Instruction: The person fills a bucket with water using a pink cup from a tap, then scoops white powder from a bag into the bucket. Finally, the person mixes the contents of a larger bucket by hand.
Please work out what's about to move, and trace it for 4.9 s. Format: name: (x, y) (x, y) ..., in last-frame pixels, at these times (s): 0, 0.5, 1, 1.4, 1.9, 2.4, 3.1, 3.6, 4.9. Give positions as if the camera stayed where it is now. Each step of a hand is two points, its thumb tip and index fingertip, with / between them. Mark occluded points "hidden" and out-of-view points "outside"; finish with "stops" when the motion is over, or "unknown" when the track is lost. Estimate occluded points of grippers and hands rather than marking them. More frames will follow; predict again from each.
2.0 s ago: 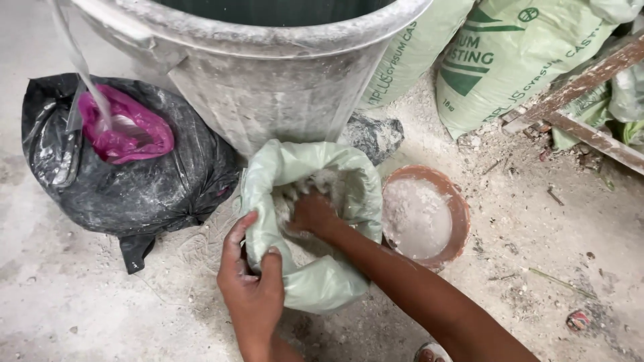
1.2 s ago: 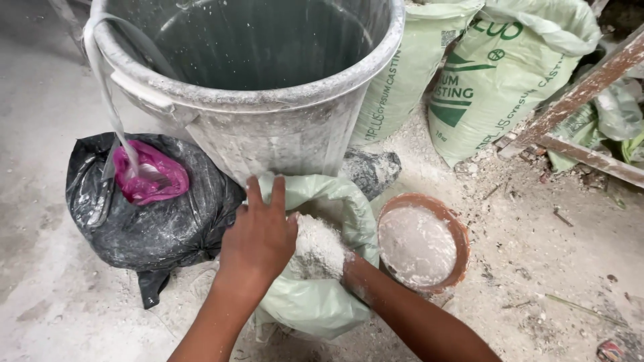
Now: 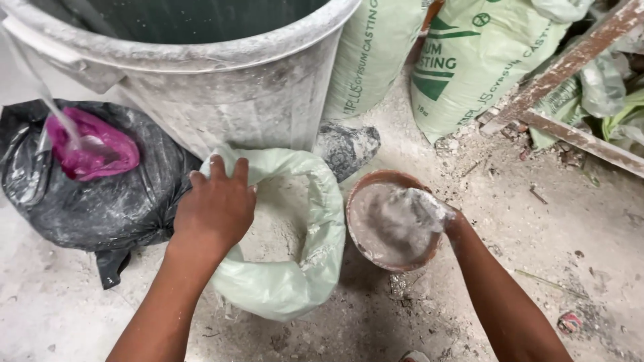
open light green sack of gypsum powder: (277, 231) (287, 230) (284, 229) (282, 227) (285, 225) (278, 222) (277, 225) (276, 214) (259, 218)
left hand: (252, 188)/(237, 158) (241, 188)/(245, 161) (240, 191)/(255, 161) (237, 183)/(253, 156) (236, 177)/(248, 149) (228, 174)/(239, 148) (225, 178)/(238, 150) (206, 164)/(217, 141) (210, 178)/(217, 168)
right hand: (401, 212)/(398, 203) (283, 229)/(293, 221) (286, 226)/(285, 217) (315, 226)/(306, 224) (300, 207)/(293, 208) (401, 210)/(395, 212) (406, 180)/(406, 185) (334, 190)/(337, 186) (263, 218)/(272, 202)

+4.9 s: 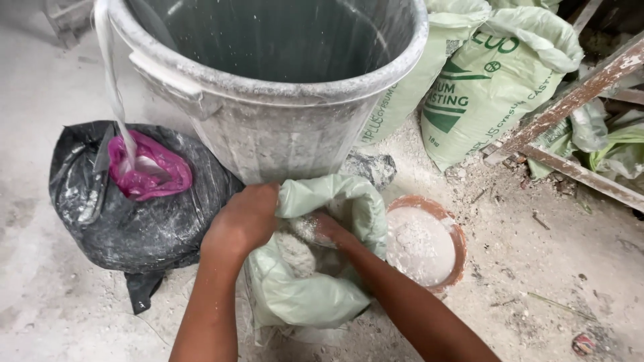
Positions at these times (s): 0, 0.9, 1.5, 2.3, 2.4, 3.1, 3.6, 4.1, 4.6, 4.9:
open light green sack of gypsum powder: (316, 251) (320, 256) (309, 252) (306, 251) (306, 251) (306, 250) (305, 252) stops
left hand: (270, 211)/(274, 200) (268, 201)/(273, 194) (265, 197)/(261, 190) (262, 194)/(260, 187) (262, 194)/(261, 187) (260, 198)/(263, 186) (264, 195)/(263, 185) (258, 192)/(256, 185) stops
right hand: (296, 249)/(302, 232) (301, 238)/(291, 235) (430, 221)/(414, 219) (408, 208)/(414, 213) (382, 202)/(388, 205) (290, 260)/(288, 256) (289, 247)/(279, 241) (405, 220)/(395, 221) (412, 217)/(415, 220) (355, 215)/(344, 200)

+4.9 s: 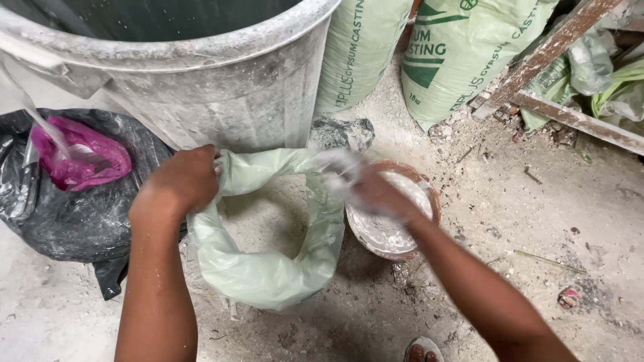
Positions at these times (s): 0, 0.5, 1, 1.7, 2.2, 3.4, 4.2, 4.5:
open light green sack of gypsum powder: (268, 227) (275, 228) (277, 227) (262, 228) (261, 225) (267, 224) (255, 221) (249, 222)
left hand: (216, 169)/(214, 162) (221, 173)/(225, 160) (222, 168)/(225, 158) (209, 166)/(208, 160) (208, 168)/(207, 160) (212, 179)/(209, 180) (202, 169)/(199, 168) (197, 173)/(195, 170)
right hand: (323, 186)/(311, 171) (243, 223)/(255, 216) (260, 208)/(260, 216) (387, 199)/(385, 196) (385, 169)/(392, 166) (257, 248)/(272, 232) (359, 179)/(356, 184) (381, 190)/(380, 182)

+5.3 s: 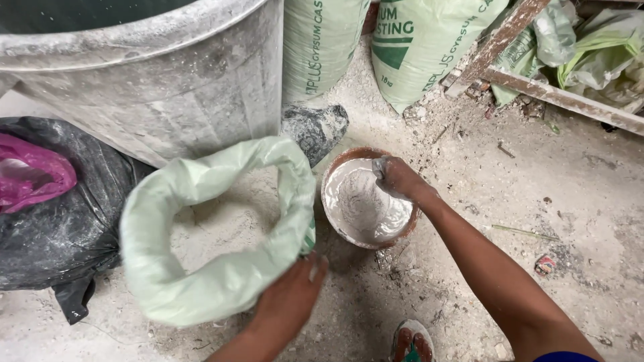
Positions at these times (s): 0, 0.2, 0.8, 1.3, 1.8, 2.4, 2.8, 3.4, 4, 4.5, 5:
open light green sack of gypsum powder: (219, 231) (201, 225) (199, 226) (199, 226) (219, 221) (218, 228) (209, 232) (239, 203) stops
small orange bucket: (369, 198) (369, 198) (369, 198) (369, 198) (369, 198) (369, 198) (369, 198) (362, 205) (366, 209) (587, 210) hidden
left hand: (299, 303)/(326, 270) (281, 255)/(299, 217) (361, 261)/(338, 238) (354, 270)/(334, 244) (295, 327)/(287, 316) (293, 325)/(291, 304) (321, 312)/(314, 287) (337, 233)/(326, 233) (330, 249)/(328, 244) unknown
right hand: (380, 179)/(380, 176) (376, 183)/(377, 177) (372, 198)/(371, 196) (368, 160)/(376, 156) (220, 231)/(228, 221) (253, 180)/(245, 194) (363, 179)/(363, 181) (391, 173)/(395, 159) (400, 185)/(402, 189) (638, 201)/(629, 210) unknown

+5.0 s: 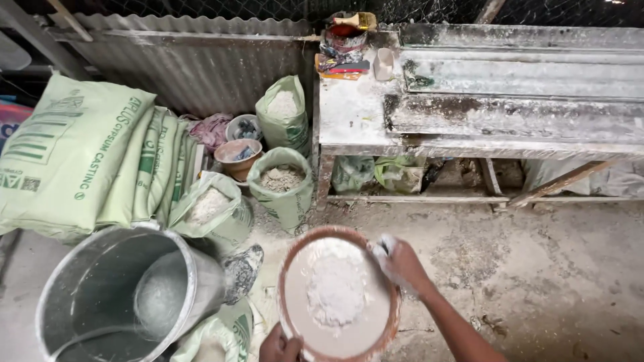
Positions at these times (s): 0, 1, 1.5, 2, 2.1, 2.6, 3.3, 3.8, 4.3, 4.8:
small orange bucket: (338, 294) (341, 96) (343, 97) (347, 74) (348, 71) (335, 78) hidden hidden hidden hidden
bunch of white fiber strands: hidden hidden hidden hidden hidden hidden hidden hidden (169, 266) (130, 284)
right hand: (377, 251)/(379, 253) (350, 68)/(356, 71) (345, 71)/(348, 72) (340, 47)/(333, 40) (332, 50)/(325, 44) (260, 145)/(254, 146) (164, 241)/(158, 242) (198, 235)/(192, 234) (194, 240)/(189, 241) (170, 246)/(168, 245)

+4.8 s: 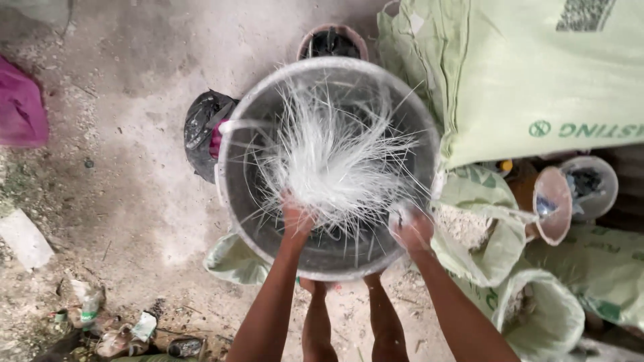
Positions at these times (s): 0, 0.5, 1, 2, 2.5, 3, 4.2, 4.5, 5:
bunch of white fiber strands: (330, 166) (332, 173) (334, 165) (327, 189) (317, 200) (320, 197) (330, 193) (325, 211) (335, 195)
left hand: (294, 188)/(302, 173) (298, 182)/(307, 166) (288, 174)/(309, 165) (290, 192)/(306, 173) (282, 185)/(310, 158) (309, 195)/(311, 174) (326, 198)/(319, 167) (317, 193)/(316, 161) (332, 183)/(312, 145)

